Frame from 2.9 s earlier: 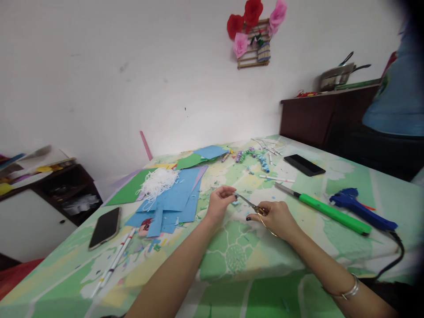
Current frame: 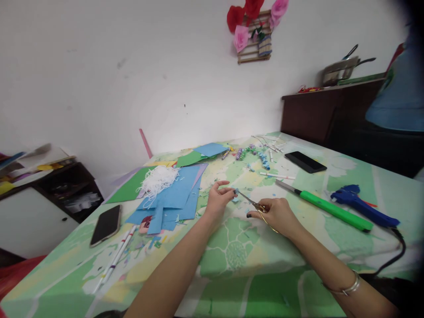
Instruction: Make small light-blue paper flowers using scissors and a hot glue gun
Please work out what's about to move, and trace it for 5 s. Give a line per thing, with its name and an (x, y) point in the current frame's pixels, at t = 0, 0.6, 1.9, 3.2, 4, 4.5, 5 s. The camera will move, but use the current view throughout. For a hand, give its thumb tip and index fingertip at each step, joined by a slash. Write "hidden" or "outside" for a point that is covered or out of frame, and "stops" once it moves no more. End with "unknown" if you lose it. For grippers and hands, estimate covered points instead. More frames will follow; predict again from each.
left hand: (236, 192)/(229, 184) (238, 194)/(234, 185) (240, 195)/(236, 186) stops

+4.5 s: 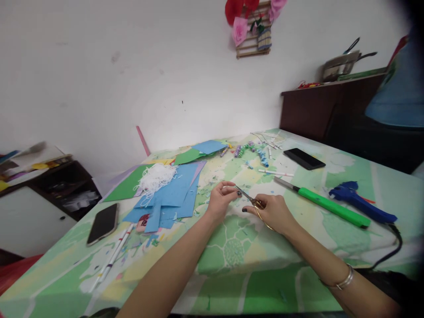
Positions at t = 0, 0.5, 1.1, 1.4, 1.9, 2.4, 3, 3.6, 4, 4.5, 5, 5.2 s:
gold-handled scissors: (253, 202) (254, 203) (253, 203) (253, 203) (254, 203) (254, 203) (255, 200) (254, 202) (254, 202) (256, 199) (265, 188) (267, 187)
small light-blue paper cutout: (238, 191) (238, 192) (236, 191) (236, 191) (236, 191) (236, 191) (237, 192) (237, 190) (237, 190) (237, 190) (241, 194) (246, 198)
left hand: (240, 195)/(234, 185) (239, 194)/(233, 185) (238, 193)/(233, 184) (238, 193)/(232, 184) (238, 192)/(231, 183) (237, 192)/(231, 184) (238, 192)/(232, 184) (237, 190)/(232, 184) (238, 191)/(232, 184) (237, 190)/(231, 184) (241, 193)/(237, 191) (246, 198)/(242, 195)
right hand: (244, 208)/(259, 211) (245, 208)/(260, 212) (245, 209)/(261, 212) (245, 209)/(260, 212) (245, 209)/(261, 212) (245, 210)/(260, 212) (246, 205)/(260, 209) (245, 208)/(259, 210) (245, 208)/(259, 210) (248, 202)/(261, 206) (262, 195)/(262, 194) (250, 203)/(249, 198)

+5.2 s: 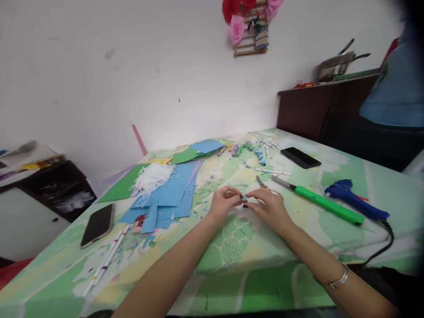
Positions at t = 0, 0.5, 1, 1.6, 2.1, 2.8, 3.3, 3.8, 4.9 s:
small light-blue paper cutout: (244, 197) (246, 199) (246, 200) (245, 200) (245, 200) (246, 200) (248, 201) (245, 200) (229, 195)
left hand: (244, 197)/(240, 195) (247, 200)/(244, 197) (247, 202)/(243, 198) (247, 201)/(243, 198) (246, 201)/(243, 198) (246, 202)/(243, 199) (250, 202)/(247, 197) (244, 200)/(243, 196) (221, 192)/(223, 190)

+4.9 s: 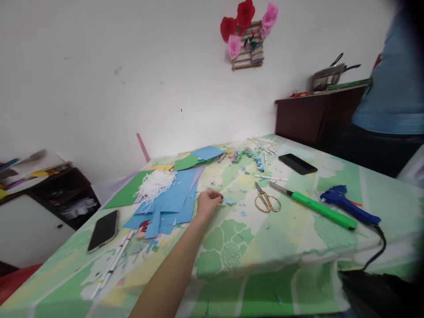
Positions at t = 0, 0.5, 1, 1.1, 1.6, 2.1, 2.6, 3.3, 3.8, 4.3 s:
lilac paper flower stalk: (248, 152) (248, 152) (248, 152) (248, 152) (248, 152) (248, 152) (248, 152) (248, 152) (247, 150) (251, 141)
left hand: (221, 199)/(223, 197) (219, 200)/(221, 198) (220, 198)/(221, 196) (220, 198)/(221, 196) (219, 197)/(221, 196) (217, 197)/(219, 194) (220, 197)/(224, 197) (227, 171)/(229, 170) (231, 162)/(232, 163) (231, 158)/(233, 159)

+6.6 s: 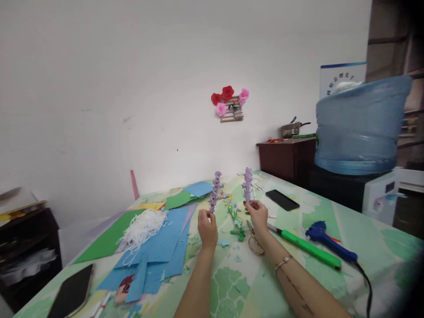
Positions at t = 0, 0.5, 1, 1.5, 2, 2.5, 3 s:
purple paper flower stalk with dense curls: (215, 191) (215, 191) (216, 191) (212, 191) (220, 198) (223, 183) (225, 173)
lilac paper flower stalk: (248, 185) (252, 184) (250, 185) (246, 186) (239, 193) (243, 189) (245, 180)
left hand: (210, 213)/(212, 217) (210, 214)/(212, 217) (211, 213)/(212, 216) (211, 210)/(210, 212) (218, 217)/(216, 218) (224, 198)/(221, 199) (230, 184)/(230, 185)
right hand: (245, 202)/(249, 203) (246, 201)/(248, 201) (245, 202)/(247, 202) (243, 202)/(244, 201) (244, 211)/(243, 211) (253, 204)/(253, 205) (255, 190)/(255, 191)

